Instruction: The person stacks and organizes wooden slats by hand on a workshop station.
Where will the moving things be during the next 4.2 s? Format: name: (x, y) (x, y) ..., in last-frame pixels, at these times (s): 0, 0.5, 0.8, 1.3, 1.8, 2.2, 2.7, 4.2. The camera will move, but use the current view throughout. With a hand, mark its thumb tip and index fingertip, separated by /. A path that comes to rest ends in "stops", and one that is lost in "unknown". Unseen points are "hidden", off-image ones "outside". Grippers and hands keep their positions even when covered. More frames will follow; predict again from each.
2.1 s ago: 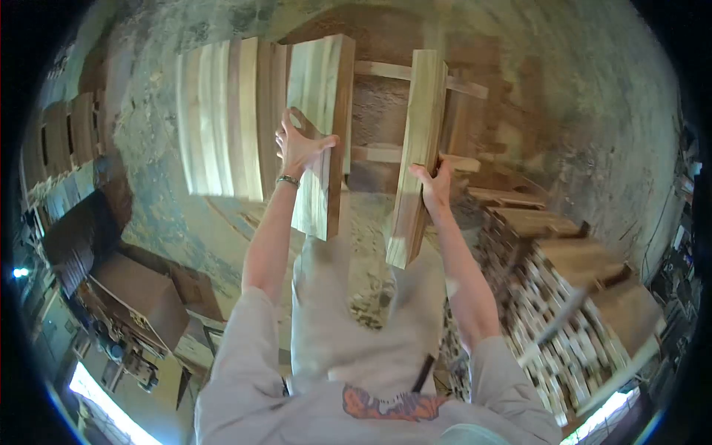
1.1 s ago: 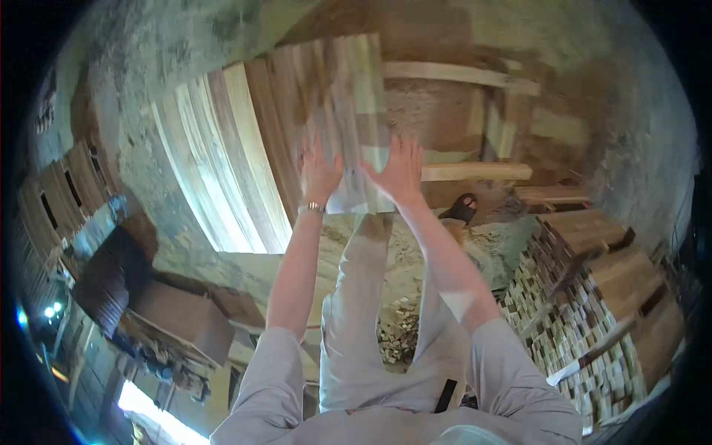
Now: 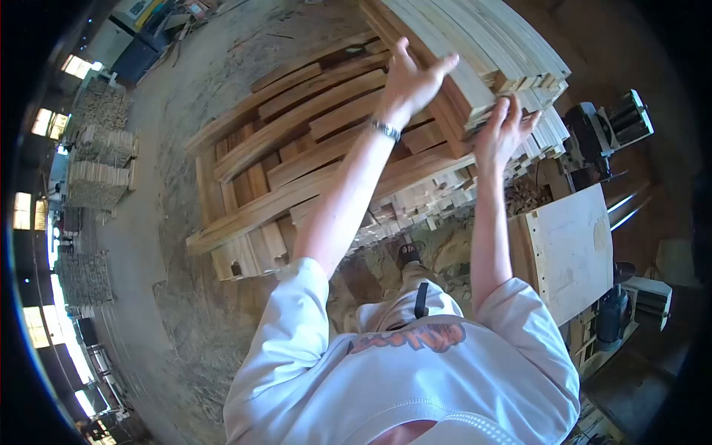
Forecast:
bundle of wooden slats: (432, 56) (435, 52) (419, 30) (409, 46) (341, 173) (390, 134) (598, 258) (575, 262)
bundle of wooden slats: (478, 39) (478, 39) (478, 39) (468, 27) (485, 51) (554, 164) (576, 278) (552, 271)
left hand: (454, 60)/(398, 43) (472, 40)/(430, 9) (457, 19)/outside (440, 36)/(373, 3) (326, 218)/(351, 196) (428, 276)/(431, 229) (621, 283)/(616, 240) (554, 201)/(549, 201)
right hand: (499, 99)/(520, 96) (459, 92)/(525, 76) (439, 98)/(488, 66) (483, 50)/(505, 44) (468, 40)/(492, 23) (570, 184)/(575, 183) (571, 296)/(594, 279) (564, 332)/(557, 327)

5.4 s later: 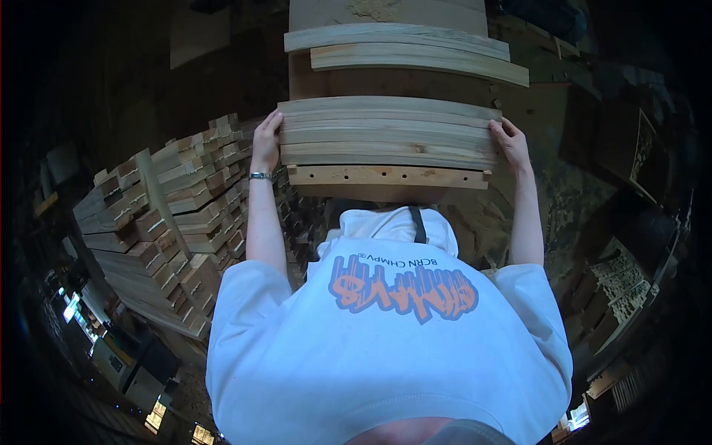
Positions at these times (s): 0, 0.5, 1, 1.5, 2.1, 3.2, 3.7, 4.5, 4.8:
bundle of wooden slats: (403, 51) (401, 48) (392, 89) (389, 51) (389, 78) outside outside outside (385, 10)
bundle of wooden slats: (389, 133) (390, 135) (390, 135) (390, 135) (388, 140) outside outside outside (381, 53)
wooden sliding saw table: (389, 83) (389, 83) (389, 83) (389, 83) (389, 78) outside outside outside (385, 14)
left hand: (278, 112)/(285, 105) (272, 77)/(284, 80) (280, 96)/(283, 93) (282, 49)/(283, 57) (276, 76)/(283, 74) outside outside outside (406, 7)/outside
right hand: (491, 123)/(491, 116) (531, 73)/(517, 71) (493, 99)/(489, 99) (494, 60)/(492, 64) (492, 83)/(492, 82) outside outside outside (365, 67)/(386, 42)

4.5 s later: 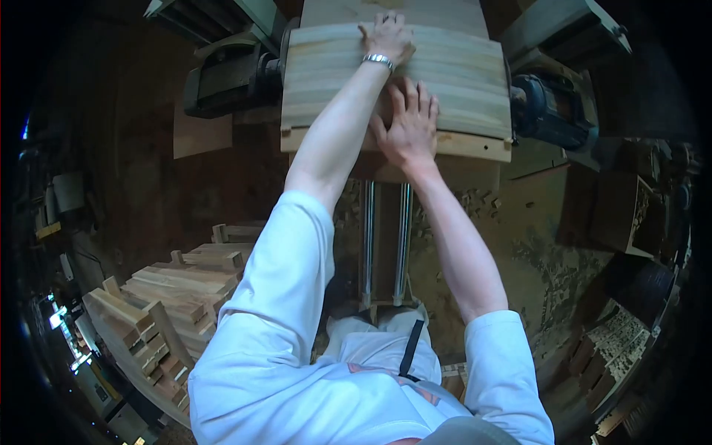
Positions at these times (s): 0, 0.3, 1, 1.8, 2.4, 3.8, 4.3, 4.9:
bundle of wooden slats: (395, 58) (391, 221) (395, 290) outside outside (443, 417) (429, 430) hidden
bundle of wooden slats: (396, 108) (387, 268) (394, 350) (426, 404) (371, 438) (433, 412) (419, 429) hidden
wooden sliding saw table: (395, 61) (393, 177) (362, 262) stops
left hand: (407, 30)/(401, 18) (417, 171)/(412, 139) (375, 286)/(410, 241) outside/(343, 430) outside (439, 400)/(442, 402) (450, 426)/(454, 419) outside
right hand: (373, 113)/(396, 83) (370, 252)/(392, 227) (436, 293)/(466, 268) (403, 334)/(379, 303) (368, 424)/(351, 413) (434, 395)/(420, 397) (398, 411)/(395, 404) outside

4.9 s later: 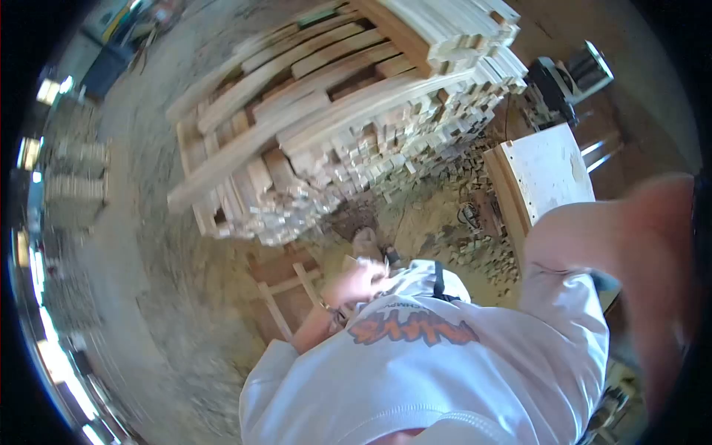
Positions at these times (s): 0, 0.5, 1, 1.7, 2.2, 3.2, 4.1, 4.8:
bundle of wooden slats: (417, 28) (429, 0) outside (388, 2) (372, 9) (474, 14) (547, 197) (547, 197)
bundle of wooden slats: (456, 17) (456, 17) (444, 4) (478, 29) (478, 51) (555, 203) (524, 212) (532, 202)
left hand: (389, 282)/(381, 282) (474, 44)/(462, 18) (428, 9)/outside outside outside (524, 60)/(499, 33) (555, 145)/(554, 135) (526, 132)/(518, 136)
right hand: (587, 170)/(592, 158) (612, 105)/(616, 96) (465, 36)/(488, 11) (514, 77)/(528, 46) (484, 45)/(498, 16) (559, 224)/(576, 199) (557, 267)/(550, 270) (565, 258)/(557, 260)

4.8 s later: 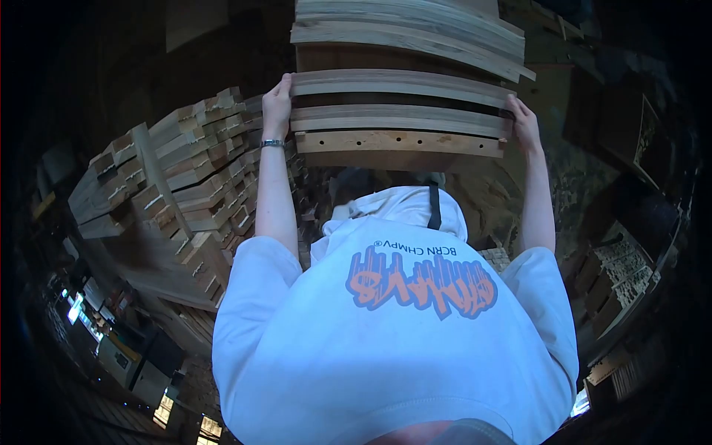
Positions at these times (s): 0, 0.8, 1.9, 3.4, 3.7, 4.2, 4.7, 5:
bundle of wooden slats: (409, 33) (409, 33) (406, 26) (396, 55) (397, 52) (402, 44) outside outside
bundle of wooden slats: (400, 100) (402, 111) (402, 111) (402, 111) (402, 109) (402, 107) (396, 28) outside
wooden sliding saw table: (403, 61) (403, 61) (403, 61) (403, 61) (397, 43) (401, 48) outside outside
left hand: (285, 79)/(292, 81) (284, 73)/(285, 72) (290, 16)/(293, 20) (282, 42)/(286, 43) (285, 43)/(291, 44) (404, 48)/(397, 26) outside outside
right hand: (510, 96)/(503, 96) (509, 83)/(506, 93) (510, 49)/(509, 59) (507, 49)/(500, 52) (507, 50)/(503, 50) (384, 129)/(404, 100) (379, 40)/(398, 16) outside

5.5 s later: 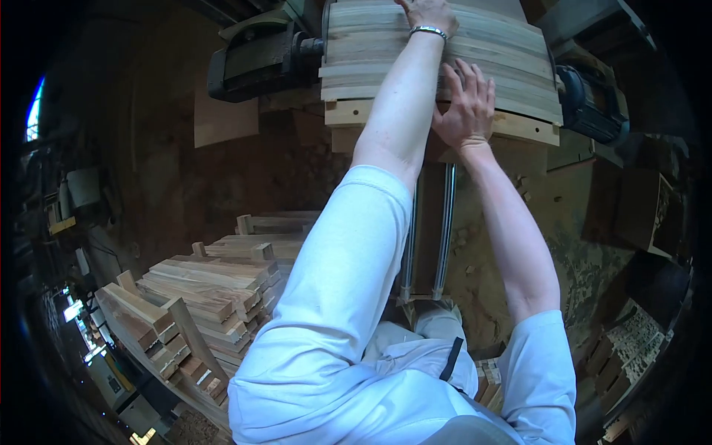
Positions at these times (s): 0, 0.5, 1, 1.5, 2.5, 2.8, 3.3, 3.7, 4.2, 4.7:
bundle of wooden slats: (438, 39) (437, 4) (451, 106) (443, 256) (441, 402) outside outside (467, 418) (465, 397) (466, 400)
bundle of wooden slats: (442, 85) (439, 39) (447, 167) (431, 282) (401, 298) (448, 382) outside (423, 418) (440, 396) (451, 399)
wooden sliding saw table: (438, 56) (435, 17) (441, 100) (426, 197) (426, 197) (426, 197) hidden hidden hidden hidden
left hand: (448, 17)/outside outside (457, 84)/(444, 63) (458, 269)/(468, 234) (447, 425)/(429, 371) outside outside (465, 422)/(472, 414) (458, 392)/(471, 399) (464, 397)/(467, 400)
right hand: (425, 94)/(446, 66) (420, 50)/(447, 18) (418, 191)/(458, 150) (510, 261)/(547, 250) (446, 319)/(438, 295) (463, 357)/(444, 325) outside (427, 425)/(422, 418) (448, 396)/(433, 397) (460, 397)/(444, 400)

